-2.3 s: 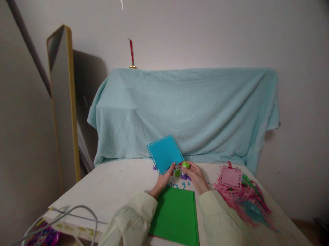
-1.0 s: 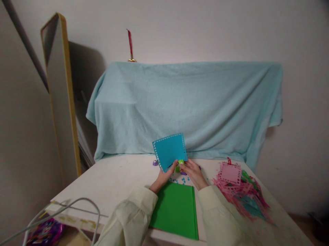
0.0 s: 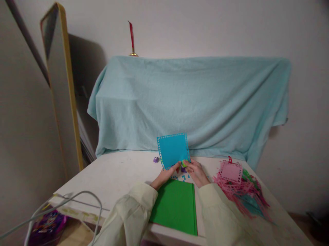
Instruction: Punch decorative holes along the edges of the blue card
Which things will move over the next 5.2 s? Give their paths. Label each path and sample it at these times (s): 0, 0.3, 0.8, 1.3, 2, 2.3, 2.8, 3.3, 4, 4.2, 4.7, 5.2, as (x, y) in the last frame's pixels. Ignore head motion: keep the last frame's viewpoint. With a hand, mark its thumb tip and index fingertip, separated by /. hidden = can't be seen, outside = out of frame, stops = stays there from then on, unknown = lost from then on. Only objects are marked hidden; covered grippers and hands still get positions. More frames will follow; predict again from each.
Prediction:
blue card with punched edges: (173, 150) (173, 150) (171, 149) (172, 150) (172, 149) (174, 150) (172, 148) (171, 151) (167, 149) (163, 148) (162, 147) (160, 147)
green craft punch: (185, 163) (185, 164) (184, 162) (184, 163) (183, 163) (185, 164) (184, 163) (182, 163) (180, 161) (180, 160) (182, 162) (177, 169)
left hand: (180, 162)/(178, 172) (180, 161)/(178, 172) (177, 159)/(176, 171) (178, 159)/(177, 171) (179, 160)/(177, 171) (180, 160)/(177, 172) (181, 161)/(182, 172) (185, 164)/(184, 170) (176, 155)/(181, 166) (173, 155)/(178, 168) (172, 154)/(177, 166) (172, 155)/(173, 165)
right hand: (185, 162)/(184, 161) (184, 162)/(183, 161) (185, 159)/(183, 159) (186, 160)/(183, 160) (185, 161)/(183, 161) (185, 161)/(185, 162) (183, 162)/(182, 162) (181, 163)/(180, 162) (180, 163)/(179, 161) (180, 162)/(179, 160) (184, 159)/(182, 159) (175, 172)/(176, 168)

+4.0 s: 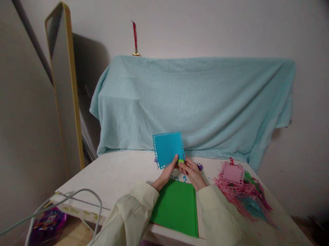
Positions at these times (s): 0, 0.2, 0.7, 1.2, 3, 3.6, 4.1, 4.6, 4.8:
blue card with punched edges: (168, 149) (165, 148) (163, 147) (161, 147) (163, 148) (165, 150) (167, 151) (170, 150) (170, 150)
green craft punch: (181, 161) (182, 161) (183, 163) (178, 170) (176, 174) stops
left hand: (177, 156)/(182, 167) (174, 155)/(179, 169) (173, 154)/(178, 167) (173, 155)/(174, 165) (176, 156)/(176, 163) unknown
right hand: (181, 163)/(180, 161) (181, 163)/(180, 160) (186, 160)/(183, 160) (176, 172)/(177, 169) (187, 162)/(186, 157) (182, 167)/(182, 162) (182, 166)/(181, 162) (185, 162)/(183, 162) (186, 161)/(184, 164)

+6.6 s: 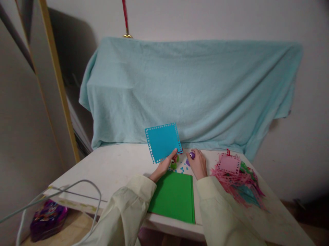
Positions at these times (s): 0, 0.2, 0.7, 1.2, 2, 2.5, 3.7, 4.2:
blue card with punched edges: (163, 142) (164, 141) (166, 187) (167, 194) (176, 190) stops
purple craft punch: (192, 155) (199, 153) (199, 156) stops
left hand: (175, 150)/(176, 160) (176, 149)/(176, 161) (181, 196)/(178, 206) (184, 201)/(183, 212) (166, 206)/(166, 206) (168, 210)/(166, 208) (167, 210)/(181, 214) (164, 208)/(180, 212)
right hand: (189, 152)/(191, 151) (196, 151)/(198, 152) (196, 154)/(199, 152) (191, 208)/(185, 203) (186, 211)/(186, 206) (186, 209)/(187, 209) (186, 208)/(187, 208) (188, 209)/(191, 209)

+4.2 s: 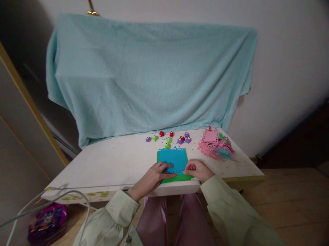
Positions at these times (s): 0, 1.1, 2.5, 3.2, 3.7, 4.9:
left hand: (166, 176)/(178, 174) (159, 184)/(168, 175) (162, 186)/(168, 176) (168, 187)/(174, 175) (168, 171)/(166, 169) (168, 174)/(166, 173)
right hand: (184, 172)/(186, 172) (184, 172)/(186, 172) (185, 181)/(176, 173) (187, 185)/(181, 173) (183, 184)/(177, 173) (183, 184)/(176, 174)

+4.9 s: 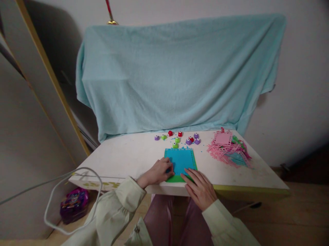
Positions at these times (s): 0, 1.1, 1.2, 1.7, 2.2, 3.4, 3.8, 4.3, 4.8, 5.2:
left hand: (174, 174)/(173, 173) (166, 177)/(165, 170) (166, 176)/(165, 170) (165, 176)/(166, 170) (181, 188)/(189, 177) (156, 173)/(160, 167) (164, 171)/(166, 161) (163, 174)/(166, 160) (163, 174)/(167, 160) (168, 173)/(168, 160)
right hand: (188, 186)/(182, 175) (184, 187)/(178, 176) (181, 187)/(175, 176) (198, 187)/(190, 177) (198, 188)/(191, 176) (190, 177)/(187, 168) (167, 176)/(166, 172) (163, 176)/(164, 175) (173, 183)/(174, 183) (178, 176)/(170, 173)

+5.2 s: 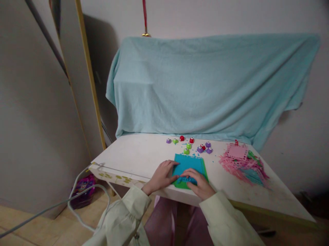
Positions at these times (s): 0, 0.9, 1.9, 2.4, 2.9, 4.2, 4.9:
right hand: (189, 182)/(182, 178) (181, 180)/(182, 181) (190, 182)/(187, 181) (208, 192)/(207, 192) (215, 185)/(208, 174) (202, 184)/(200, 185) (204, 185)/(203, 186)

